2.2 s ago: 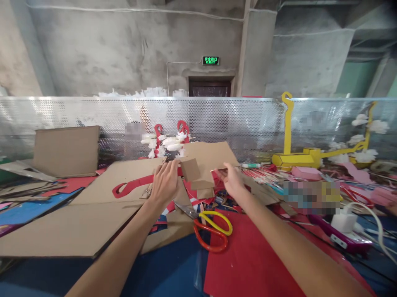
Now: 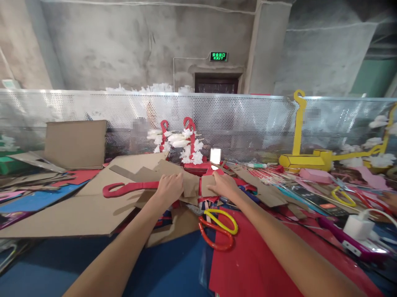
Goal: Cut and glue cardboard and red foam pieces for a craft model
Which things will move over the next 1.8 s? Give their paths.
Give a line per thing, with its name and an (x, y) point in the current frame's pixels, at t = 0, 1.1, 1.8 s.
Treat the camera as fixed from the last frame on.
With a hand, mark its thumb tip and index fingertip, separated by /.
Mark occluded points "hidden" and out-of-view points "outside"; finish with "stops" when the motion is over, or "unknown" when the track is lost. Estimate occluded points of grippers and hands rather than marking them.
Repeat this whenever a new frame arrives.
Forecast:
small cardboard rectangle: (208, 186) (214, 176) (190, 168)
left hand: (177, 184)/(180, 181) (186, 174)/(191, 174) (195, 174)/(189, 168)
right hand: (209, 187)/(212, 178) (218, 170)/(218, 169) (216, 232)/(212, 216)

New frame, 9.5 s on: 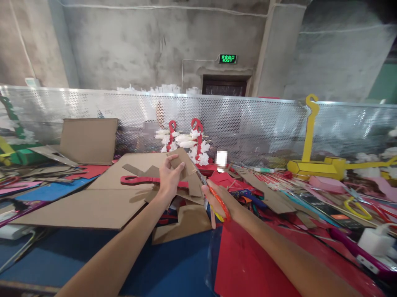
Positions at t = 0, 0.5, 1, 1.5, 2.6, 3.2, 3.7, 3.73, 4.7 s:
red hook-shaped piece with cardboard tab: (154, 181) (154, 181) (154, 181) (154, 181) (154, 181) (154, 181) (154, 181) (154, 181) (169, 175)
small cardboard rectangle: (188, 168) (189, 168) (191, 169) (191, 169) (192, 168) (197, 171) (216, 178) (217, 178) (211, 176)
scissors with red and yellow handles: (211, 193) (210, 193) (211, 192) (211, 192) (218, 190) (219, 217) stops
left hand: (185, 163)/(178, 156) (188, 164)/(181, 157) (192, 166)/(186, 159) (190, 166)/(183, 159) (195, 166)/(180, 153) (195, 167)/(192, 168) (194, 187)/(198, 182) (193, 189)/(197, 183) (195, 180)/(200, 173)
right hand: (201, 185)/(205, 193) (202, 183)/(206, 193) (203, 182)/(205, 191) (203, 183)/(207, 191) (208, 184)/(215, 193) (213, 210)/(225, 214) (217, 182)/(213, 179) (218, 182)/(214, 179) (211, 180)/(212, 179)

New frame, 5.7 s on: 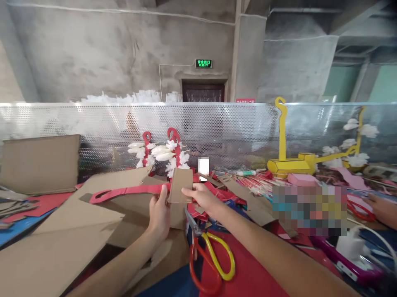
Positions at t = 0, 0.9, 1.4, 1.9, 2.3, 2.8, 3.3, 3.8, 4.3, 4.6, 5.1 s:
red hook-shaped piece with cardboard tab: (136, 190) (147, 167) (155, 162) (161, 168) (157, 175) (149, 179) (144, 180) (147, 184) (149, 184) (149, 183) (153, 181)
small cardboard rectangle: (181, 186) (205, 174) (192, 176) (195, 177) (195, 198) (191, 199) (193, 197) stops
left hand: (166, 185)/(167, 193) (175, 178)/(174, 182) (184, 179)/(186, 183) (183, 180)/(184, 186) (185, 184)/(187, 182) (183, 185)/(183, 182) (184, 185)/(182, 180) (184, 187)/(183, 179) (186, 189)/(188, 183) (186, 189)/(189, 185) (183, 186)/(187, 187)
right hand: (181, 191)/(184, 193) (202, 176)/(202, 178) (197, 173)/(189, 181) (190, 186)/(188, 185) (192, 196)/(184, 190) (200, 190)/(186, 189) (196, 183)/(193, 178) (193, 183)/(191, 179) stops

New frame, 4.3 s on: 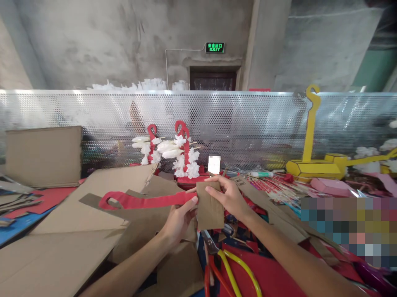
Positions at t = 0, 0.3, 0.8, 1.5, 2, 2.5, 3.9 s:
red hook-shaped piece with cardboard tab: (154, 201) (154, 201) (157, 199) (166, 188) (157, 193) (157, 190) (150, 187)
small cardboard rectangle: (210, 206) (209, 205) (209, 205) (213, 204) (210, 203) (210, 203) (185, 278)
scissors with red and yellow handles: (216, 252) (216, 252) (216, 252) (216, 252) (216, 252) (216, 252) (220, 263)
left hand: (198, 197)/(200, 187) (199, 196)/(200, 189) (195, 193)/(199, 192) (189, 188)/(186, 196) (194, 193)/(193, 202) (195, 192)/(192, 201) (189, 187)/(185, 189)
right hand: (206, 188)/(205, 183) (206, 188)/(206, 183) (205, 187)/(205, 183) (211, 182)/(208, 180) (207, 186)/(209, 180) (206, 187)/(209, 182) (222, 262)/(229, 256)

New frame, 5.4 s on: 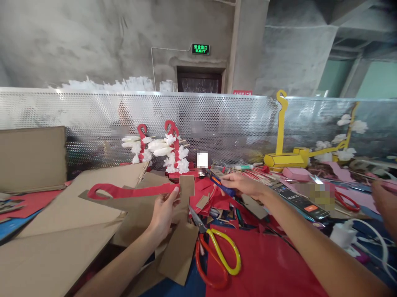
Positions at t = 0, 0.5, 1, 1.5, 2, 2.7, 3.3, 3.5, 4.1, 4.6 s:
red hook-shaped piece with cardboard tab: (139, 192) (131, 201) (140, 197) (142, 197) (145, 195) (143, 195) (148, 194) stops
blue hot glue gun: (222, 186) (216, 170) (211, 180) (215, 189) (213, 191) (213, 194) (215, 192) (215, 192) stops
left hand: (179, 188)/(178, 194) (173, 192)/(174, 194) (176, 194)/(178, 199) (180, 196)/(182, 200) (181, 196)/(182, 203) (181, 196)/(183, 201) (186, 198)/(186, 203) (186, 198)/(187, 204) (185, 198)/(188, 204) (182, 197)/(184, 203)
right hand: (217, 182)/(219, 190) (215, 166)/(216, 171) (209, 194)/(212, 193) (212, 193)/(214, 204) (210, 193)/(208, 197) (209, 197)/(211, 200) (211, 196)/(213, 199) (212, 195)/(212, 198) (212, 193)/(216, 202) (212, 191)/(213, 199)

